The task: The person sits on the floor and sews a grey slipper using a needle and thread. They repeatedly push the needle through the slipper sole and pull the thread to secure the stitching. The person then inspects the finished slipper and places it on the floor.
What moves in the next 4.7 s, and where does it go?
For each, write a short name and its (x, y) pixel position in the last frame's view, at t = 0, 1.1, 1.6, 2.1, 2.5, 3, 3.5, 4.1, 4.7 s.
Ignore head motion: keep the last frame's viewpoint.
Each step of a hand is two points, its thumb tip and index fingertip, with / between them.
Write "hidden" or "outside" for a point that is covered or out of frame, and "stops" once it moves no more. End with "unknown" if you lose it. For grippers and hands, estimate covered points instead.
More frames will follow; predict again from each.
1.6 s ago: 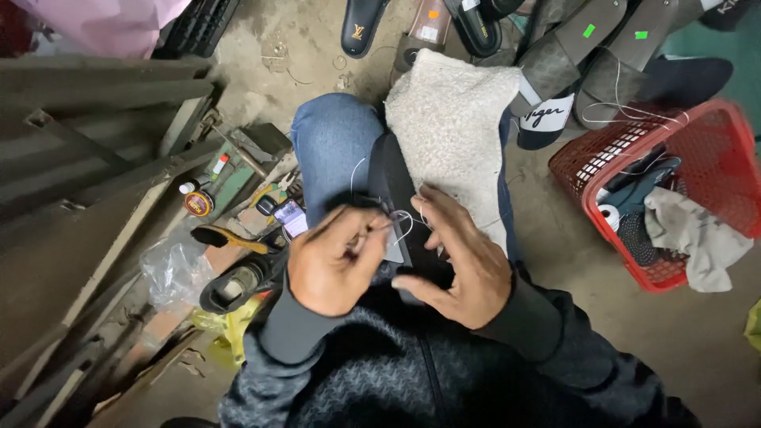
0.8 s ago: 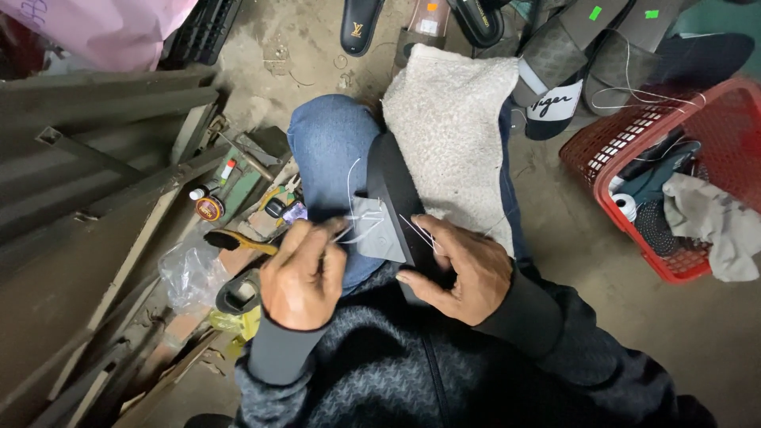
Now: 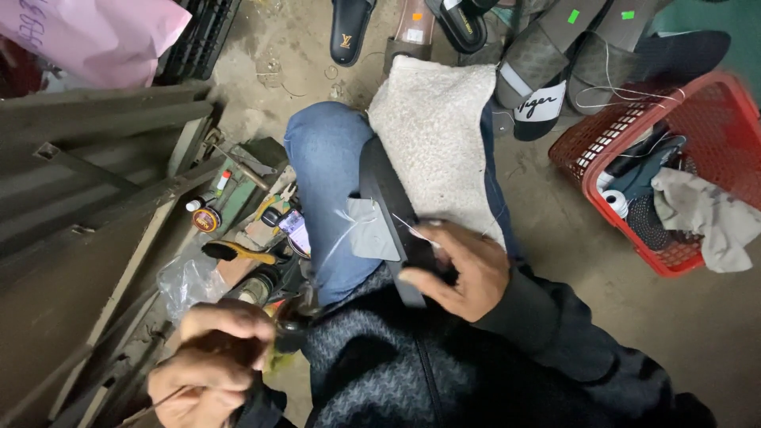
sewing awl: (178, 390) (341, 236) (347, 277) (359, 280) (356, 291) (348, 255) (353, 254) (369, 250) (371, 249)
white thread: (339, 240) (375, 209) (379, 225) (387, 225) (384, 232) (396, 218) (408, 216) (416, 218) (417, 217)
left hand: (245, 383)/(254, 377) (371, 221)/(360, 221) (376, 260)/(378, 250) (381, 256)/(383, 246) (373, 272)/(378, 257) (336, 289)/(348, 259) (334, 287)/(355, 258) (339, 287)/(361, 259) (339, 284)/(360, 257)
right hand: (407, 273)/(420, 234) (411, 226)/(404, 201) (435, 234)/(415, 246) (438, 247)/(416, 229) (444, 255)/(428, 229) (405, 265)/(410, 216) (401, 253)/(407, 193) (405, 259)/(415, 198) (407, 260)/(417, 199)

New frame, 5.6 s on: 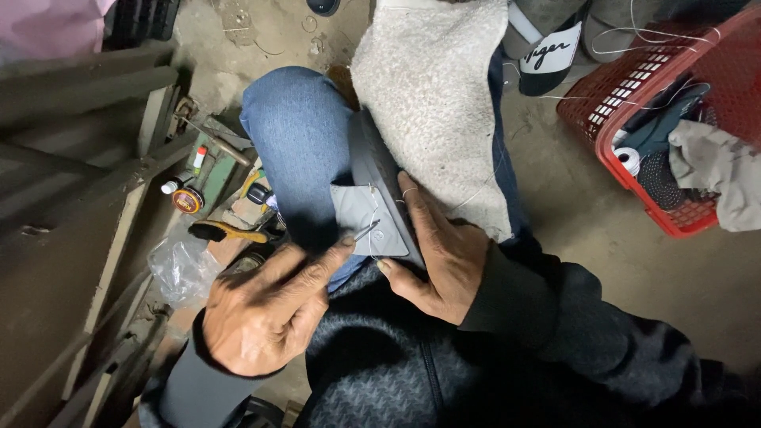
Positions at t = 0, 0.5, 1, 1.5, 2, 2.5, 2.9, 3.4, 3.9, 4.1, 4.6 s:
grey slipper: (386, 202) (386, 201) (386, 200) (384, 195) (381, 195) (382, 191) (377, 190) (353, 201) (382, 210) (379, 219) (384, 227)
sewing awl: (360, 234) (360, 230) (362, 229) (373, 217) (379, 213) (386, 205) (376, 204) (349, 222) (318, 242) (340, 241) (361, 232)
white thread: (404, 196) (404, 194) (405, 193) (406, 188) (407, 187) (406, 186) (401, 187) (356, 244) (384, 229) (396, 223) (404, 206)
left hand: (316, 280)/(349, 244) (318, 275)/(349, 237) (319, 278)/(351, 238) (329, 257)/(368, 216) (345, 254)/(381, 211) (351, 232)/(390, 204) (339, 223)/(374, 205) (303, 246)/(308, 232) (324, 244)/(329, 236) (341, 247)/(336, 241) (356, 242)/(346, 254)
right hand: (384, 267)/(406, 182) (379, 266)/(405, 175) (383, 267)/(407, 177) (388, 259)/(410, 178) (387, 258)/(410, 180) (385, 256)/(410, 177) (374, 254)/(407, 182) (337, 319)/(373, 226) (363, 314)/(404, 223) (397, 289)/(408, 216) (488, 200)/(473, 185)

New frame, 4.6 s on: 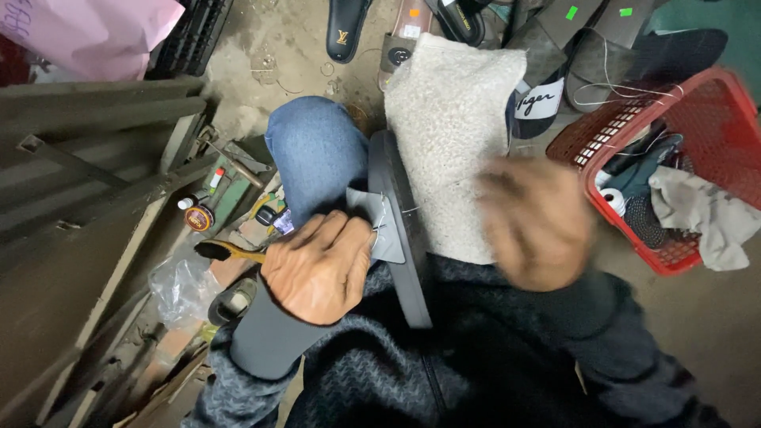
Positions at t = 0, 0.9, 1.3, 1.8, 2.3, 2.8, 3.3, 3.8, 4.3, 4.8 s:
grey slipper: (394, 226) (404, 222) (401, 215) (390, 213) (388, 212) (398, 212) (397, 204) (397, 215) stops
sewing awl: (373, 229) (383, 223) (377, 222) (362, 225) (257, 300) (322, 249) (341, 254) (362, 259) (371, 262) (357, 273)
white thread: (411, 210) (415, 208) (416, 203) (404, 210) (329, 254) (373, 225) (373, 209) (378, 225) stops
left hand: (369, 235)/(359, 250) (383, 227)/(367, 241) (387, 231)/(366, 229) (377, 234)/(348, 233) (300, 303)/(261, 301) (352, 247)/(325, 260) (342, 218)/(347, 188) (357, 246)/(339, 276) (390, 254)/(365, 252) (357, 259)/(359, 261)
right hand: (484, 206)/(472, 193) (437, 215)/(420, 195) (441, 214)/(415, 175) (439, 221)/(380, 217) (436, 212)/(381, 211) (477, 266)/(457, 255) (457, 262)/(457, 259) (406, 277)/(450, 266) (411, 271)/(445, 266) (415, 276)/(448, 266)

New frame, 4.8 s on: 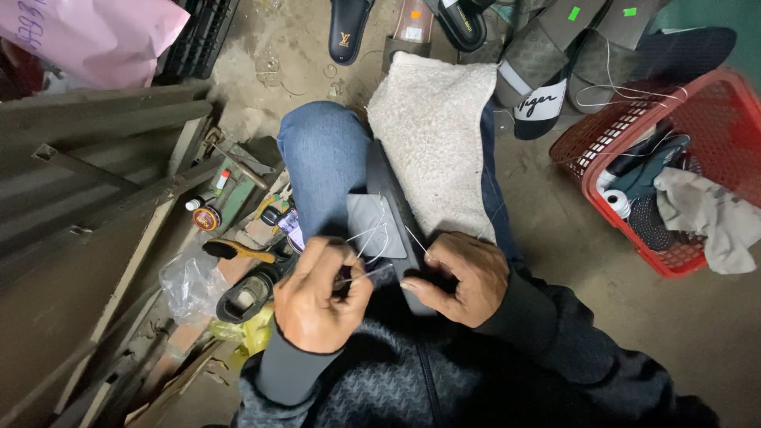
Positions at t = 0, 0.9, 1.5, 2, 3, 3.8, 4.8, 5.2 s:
sewing awl: (348, 281) (341, 311) (380, 305) (382, 294) (366, 292) (370, 299) (357, 252) (370, 242)
white thread: (372, 238) (382, 245) (391, 248) (386, 237) (392, 240) (395, 246) (385, 233) (416, 207)
left hand: (349, 266)/(350, 269) (378, 297)/(377, 285) (384, 275)/(391, 268) (392, 267)/(381, 288) (387, 283)/(385, 289) (382, 293)/(387, 295) (324, 301)/(354, 264) (339, 289)/(362, 251)
right hand: (406, 283)/(438, 273) (521, 273)/(493, 298) (424, 233)/(417, 222) (427, 233)/(420, 222) (428, 234)/(420, 225) (443, 264)/(437, 257) (411, 264)/(415, 221) (422, 174)/(421, 169)

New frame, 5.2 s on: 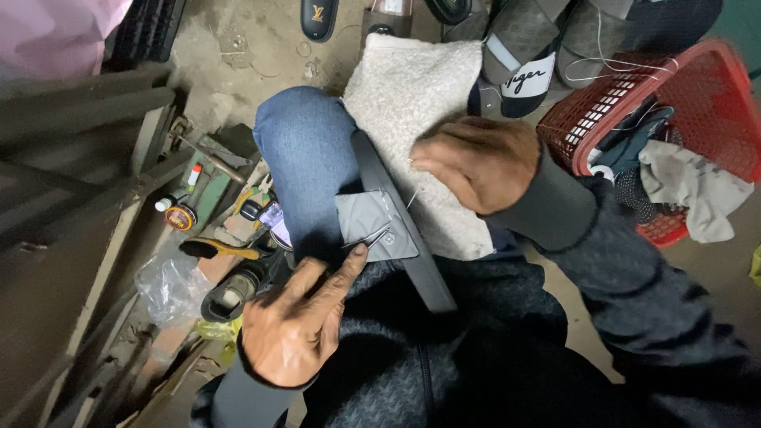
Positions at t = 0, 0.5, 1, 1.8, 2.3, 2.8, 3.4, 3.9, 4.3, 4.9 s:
grey slipper: (395, 221) (398, 218) (390, 218) (382, 218) (382, 215) (383, 210) (362, 220) (379, 223) (384, 226) (387, 223)
sewing awl: (367, 241) (372, 238) (373, 241) (372, 238) (391, 230) (396, 222) (331, 234) (364, 225) (373, 226) (347, 240)
white thread: (413, 199) (407, 203) (407, 203) (407, 203) (407, 203) (407, 203) (407, 203) (392, 225) (392, 202) (398, 218)
left hand: (337, 296)/(360, 252) (336, 281)/(366, 247) (332, 286)/(365, 250) (326, 288)/(367, 239) (345, 260)/(386, 228) (357, 253)/(403, 221) (316, 243)/(331, 229) (322, 248)/(356, 227) (336, 248)/(370, 231) (356, 242)/(346, 235)
right hand: (420, 163)/(418, 157) (458, 253)/(472, 216) (392, 281)/(420, 215) (400, 276)/(416, 217) (401, 276)/(418, 215) (404, 273)/(419, 214) (336, 352)/(374, 252) (419, 240)/(420, 233) (434, 234)/(412, 216) (433, 241)/(381, 218)

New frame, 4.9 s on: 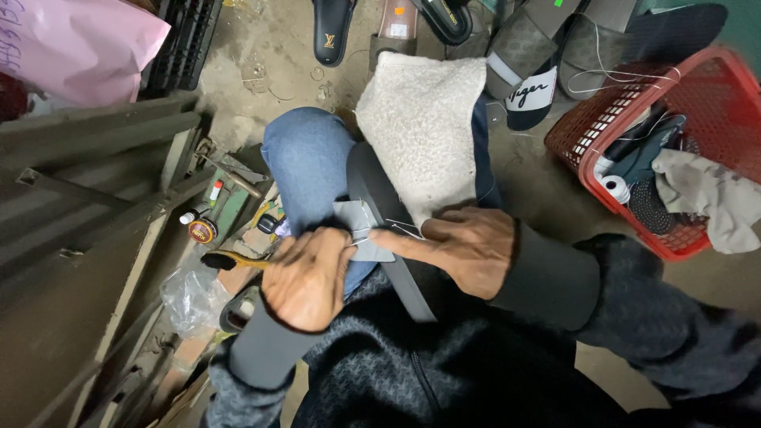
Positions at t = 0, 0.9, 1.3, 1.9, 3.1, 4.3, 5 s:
grey slipper: (386, 229) (375, 216) (375, 213) (387, 220) (387, 225) (389, 222) (394, 224)
sewing awl: (350, 246) (242, 305) (275, 274) (299, 263) (329, 255) (328, 236) (294, 278)
white thread: (402, 227) (328, 265) (330, 245) (374, 233) (362, 228) (372, 225) (362, 231)
left hand: (357, 248)/(349, 242) (269, 305)/(235, 303) (302, 277)/(289, 272) (329, 259)/(321, 263) (337, 239)/(337, 239) (367, 231)/(360, 225) (333, 269)/(335, 253)
right hand: (430, 246)/(380, 225) (413, 220)/(383, 206) (424, 268)/(420, 283) (562, 197)/(551, 188) (418, 238)/(435, 251) (417, 283)/(417, 227) (432, 247)/(434, 218)

